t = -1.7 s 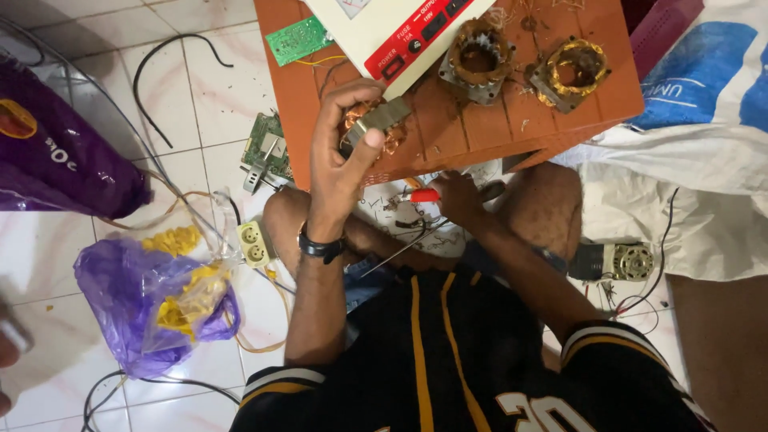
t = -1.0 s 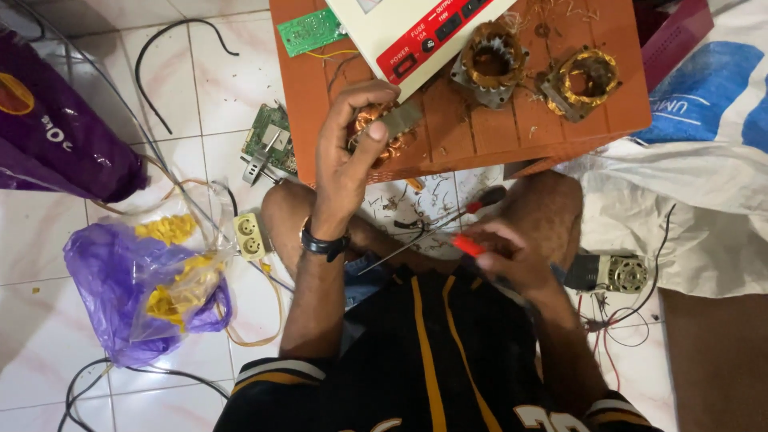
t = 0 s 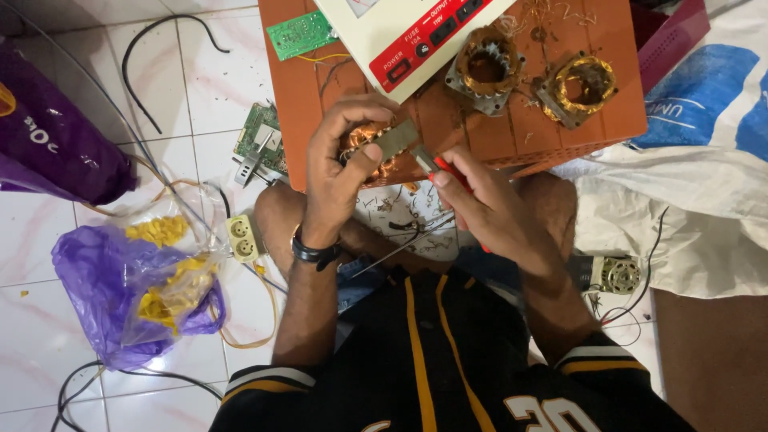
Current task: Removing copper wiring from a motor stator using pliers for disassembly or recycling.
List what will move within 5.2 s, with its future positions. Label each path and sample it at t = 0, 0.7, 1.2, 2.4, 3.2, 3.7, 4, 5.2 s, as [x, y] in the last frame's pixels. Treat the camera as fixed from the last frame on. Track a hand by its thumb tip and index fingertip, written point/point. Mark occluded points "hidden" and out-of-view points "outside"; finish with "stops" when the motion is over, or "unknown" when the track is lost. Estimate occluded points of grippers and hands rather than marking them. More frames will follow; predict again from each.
copper-wound motor stator: [383, 146] [391, 149] [394, 151] [408, 157] [415, 161] stops
red utility knife: [454, 182] [456, 169] [451, 166] [457, 183] [471, 183] [468, 186] stops
left hand: [382, 147]/[390, 116] [385, 141]/[400, 125] [377, 134]/[398, 122] [379, 151]/[413, 130] [390, 157]/[416, 139] stops
right hand: [441, 176]/[432, 180] [449, 172]/[445, 176] [439, 171]/[431, 168] [390, 194]/[438, 195] [391, 204]/[448, 179] stops

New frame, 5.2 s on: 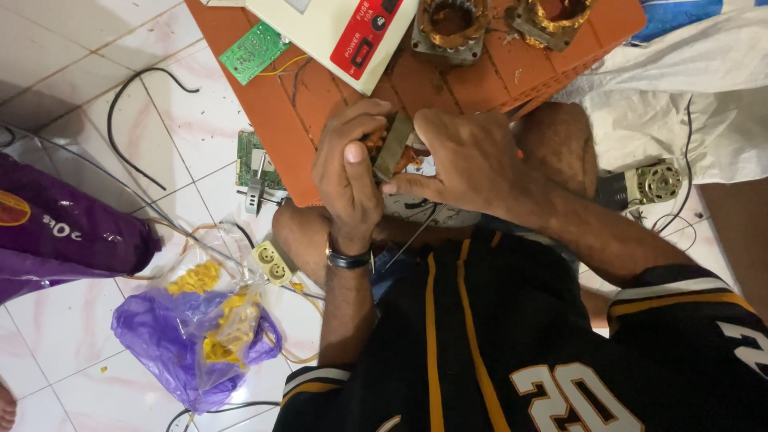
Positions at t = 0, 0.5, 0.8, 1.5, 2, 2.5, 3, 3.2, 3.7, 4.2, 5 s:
copper-wound motor stator: [392, 145] [391, 147] [378, 141] [364, 152] [365, 146] [370, 148] [378, 133] [377, 137] [377, 136] [385, 139] [394, 142]
red utility knife: [462, 151] [426, 173] [449, 165] hidden hidden hidden [446, 140] [460, 234] [467, 169] [462, 163] [452, 163]
left hand: [352, 146]/[386, 118] [347, 147]/[380, 117] [340, 138]/[371, 117] [320, 145]/[355, 119] [316, 141]/[355, 115] [324, 129]/[360, 111] [326, 117]/[369, 103] [326, 116]/[367, 101] [329, 116]/[367, 105] [340, 120]/[375, 109] [350, 123]/[385, 113]
right hand: [385, 190]/[434, 150] [391, 187]/[429, 174] [410, 186]/[422, 185] [426, 326]/[433, 315] [419, 346]/[441, 322] [421, 267]/[424, 260] [402, 151]/[410, 158] [402, 248]/[410, 243] [441, 170]/[433, 145] [424, 170]/[428, 158] [400, 169]/[424, 170]

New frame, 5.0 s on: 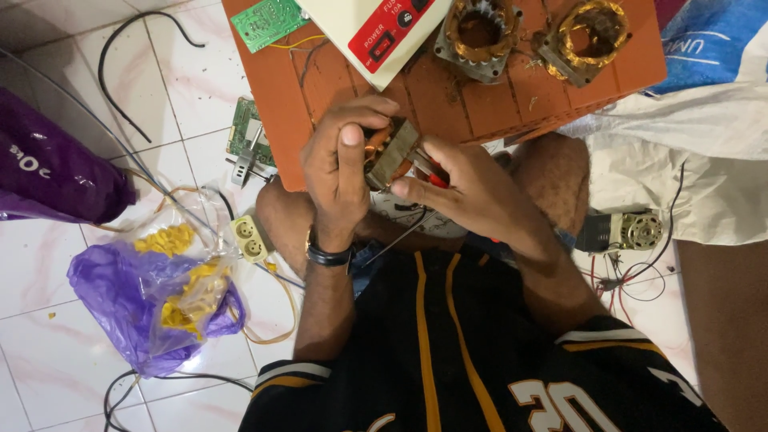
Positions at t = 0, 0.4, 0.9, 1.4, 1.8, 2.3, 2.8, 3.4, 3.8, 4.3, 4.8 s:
copper-wound motor stator: [391, 154] [392, 154] [391, 154] [389, 155] [390, 155] [392, 155] [391, 155] [379, 142] [280, 3] outside [261, 39]
red utility knife: [444, 185] [442, 180] [439, 182] [434, 181] [440, 180] [438, 181] [439, 180] [423, 188] [432, 224] [433, 252] [444, 158]
left hand: [350, 125]/[387, 121] [349, 124]/[387, 120] [352, 126]/[387, 120] [348, 127]/[386, 123] [349, 127]/[387, 119] [352, 130]/[388, 122] [349, 128]/[387, 119] [329, 110]/[375, 105] outside outside [261, 38]/outside
right hand: [392, 181]/[415, 185] [398, 183]/[426, 190] [389, 187]/[433, 184] [386, 184]/[422, 180] [392, 182]/[427, 178] [391, 186]/[434, 177] [391, 186]/[436, 176] [385, 179]/[418, 193] [421, 178]/[409, 186] [425, 225]/[409, 214] [425, 164]/[418, 106]

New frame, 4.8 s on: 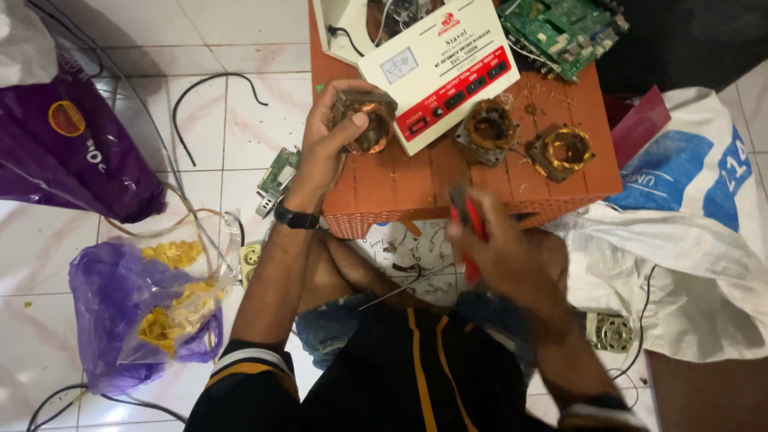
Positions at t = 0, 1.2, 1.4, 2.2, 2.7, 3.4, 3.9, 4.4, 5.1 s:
copper-wound motor stator: [364, 121] [367, 150] [367, 151] [366, 149] [366, 147] [363, 147] [368, 145] stops
red utility knife: [468, 230] [408, 146] [408, 146] [402, 137] [405, 139] [405, 138] [428, 123] [437, 145] [419, 178]
left hand: [367, 120]/[368, 87] [350, 123]/[379, 120] [348, 122]/[380, 120] [348, 119]/[380, 121] [343, 117]/[376, 119] stops
right hand: [454, 231]/[454, 190] [378, 163]/[407, 126] [379, 163]/[405, 123] [383, 164]/[411, 122] [375, 159]/[403, 123] [375, 158]/[404, 129] [363, 168]/[388, 116] [368, 153]/[398, 135] [381, 165]/[386, 157]

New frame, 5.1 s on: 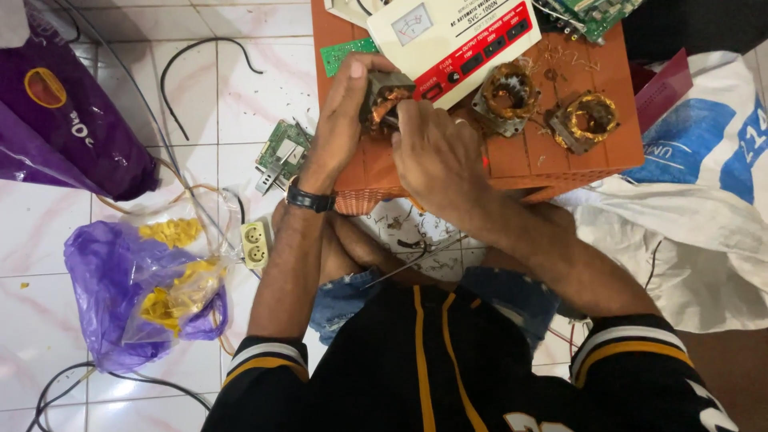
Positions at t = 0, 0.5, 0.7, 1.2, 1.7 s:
red utility knife: [438, 142] [448, 155] [450, 156] [453, 169] [452, 168]
left hand: [357, 72]/[391, 70] [378, 88]/[392, 69] stops
right hand: [397, 127]/[404, 118] [424, 148]/[426, 126] [422, 139]/[425, 127] [423, 139]/[428, 139] [424, 137]/[424, 136]

